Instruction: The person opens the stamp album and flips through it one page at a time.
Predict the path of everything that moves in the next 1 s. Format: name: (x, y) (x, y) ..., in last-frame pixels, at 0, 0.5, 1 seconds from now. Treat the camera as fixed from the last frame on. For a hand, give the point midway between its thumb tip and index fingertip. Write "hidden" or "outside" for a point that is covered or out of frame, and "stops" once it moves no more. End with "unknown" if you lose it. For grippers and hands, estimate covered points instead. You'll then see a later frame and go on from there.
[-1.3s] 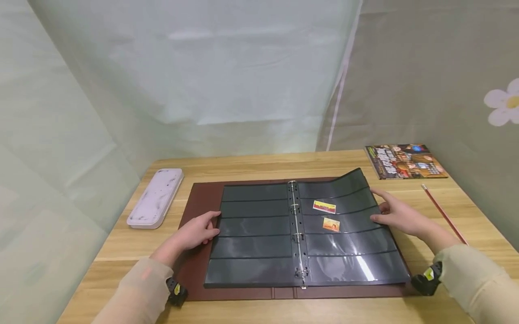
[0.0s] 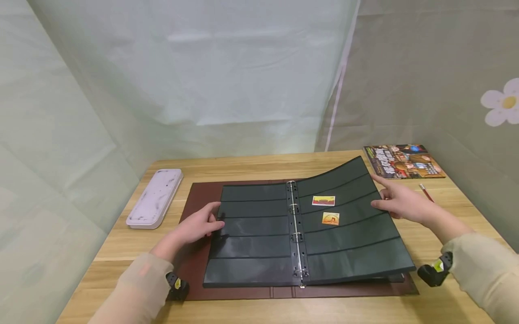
right hand: (362, 188) (361, 182) (359, 174)

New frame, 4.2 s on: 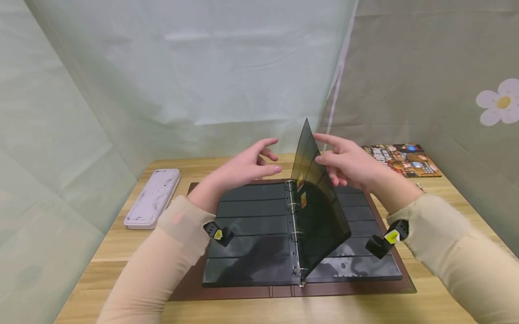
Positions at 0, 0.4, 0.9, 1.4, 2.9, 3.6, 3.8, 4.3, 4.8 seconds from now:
black album page with red-yellow stamps: (318, 205) (316, 205) (310, 206) (305, 206) (293, 206) (284, 206) (281, 208) (276, 211) (268, 214)
left hand: (271, 153) (289, 153) (300, 150) (297, 150) (288, 153) (275, 155) (271, 156) (264, 158) (253, 162)
right hand: (306, 146) (304, 146) (301, 150) (299, 151) (307, 156) (322, 162) (326, 164) (332, 172) (338, 178)

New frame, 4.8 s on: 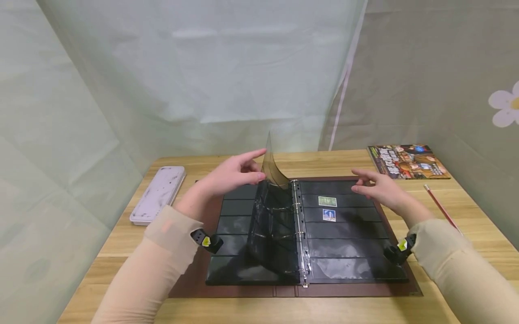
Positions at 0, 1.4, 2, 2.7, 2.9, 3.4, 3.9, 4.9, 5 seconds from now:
black album page with red-yellow stamps: (272, 214) (258, 218) (256, 221) (252, 225) (252, 226) (252, 228) stops
left hand: (257, 162) (231, 172) (224, 179) (216, 188) (215, 191) (213, 196) (214, 201) (214, 210) (214, 211)
right hand: (344, 178) (354, 203) (355, 206) (357, 205) (358, 205) (359, 205) (358, 205) (359, 201) (359, 200)

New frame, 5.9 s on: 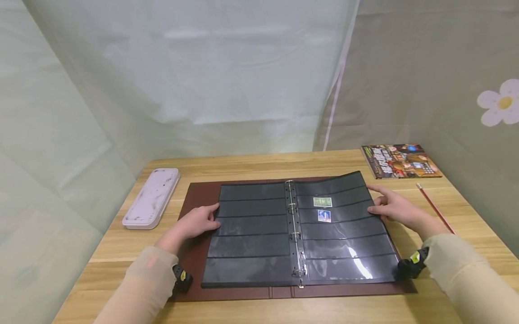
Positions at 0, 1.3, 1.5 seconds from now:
right hand: (360, 197) (362, 184) (361, 180)

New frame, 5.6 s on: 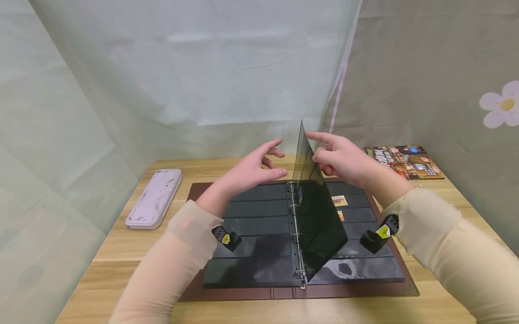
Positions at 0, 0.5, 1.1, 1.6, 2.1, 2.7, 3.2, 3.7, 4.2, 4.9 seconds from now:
black album page with green and blue stamps: (315, 206) (311, 206) (300, 207) (294, 207) (290, 206) (285, 207) (277, 210) (273, 212) (267, 213) (261, 216)
left hand: (277, 155) (290, 152) (285, 150) (280, 145) (276, 146) (272, 146) (261, 148) (255, 150) (248, 153) (239, 159)
right hand: (301, 145) (294, 146) (285, 148) (279, 151) (285, 158) (309, 166) (326, 170) (339, 178) (344, 189) (354, 200)

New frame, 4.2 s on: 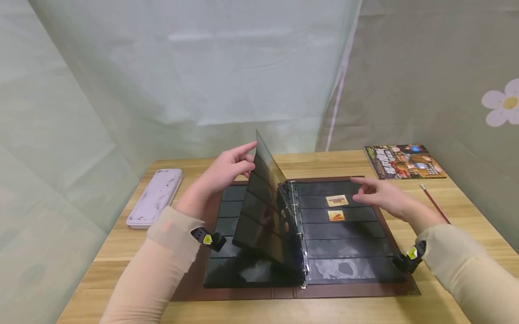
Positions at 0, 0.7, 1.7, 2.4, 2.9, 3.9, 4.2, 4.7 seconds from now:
black album page with green and blue stamps: (266, 213) (260, 216) (255, 219) (251, 223) (249, 228) (251, 231) stops
left hand: (247, 153) (238, 159) (225, 167) (214, 177) (207, 190) (208, 205) (209, 207) (211, 210)
right hand: (344, 188) (354, 200) (361, 209) (360, 210) (360, 210) (361, 208) stops

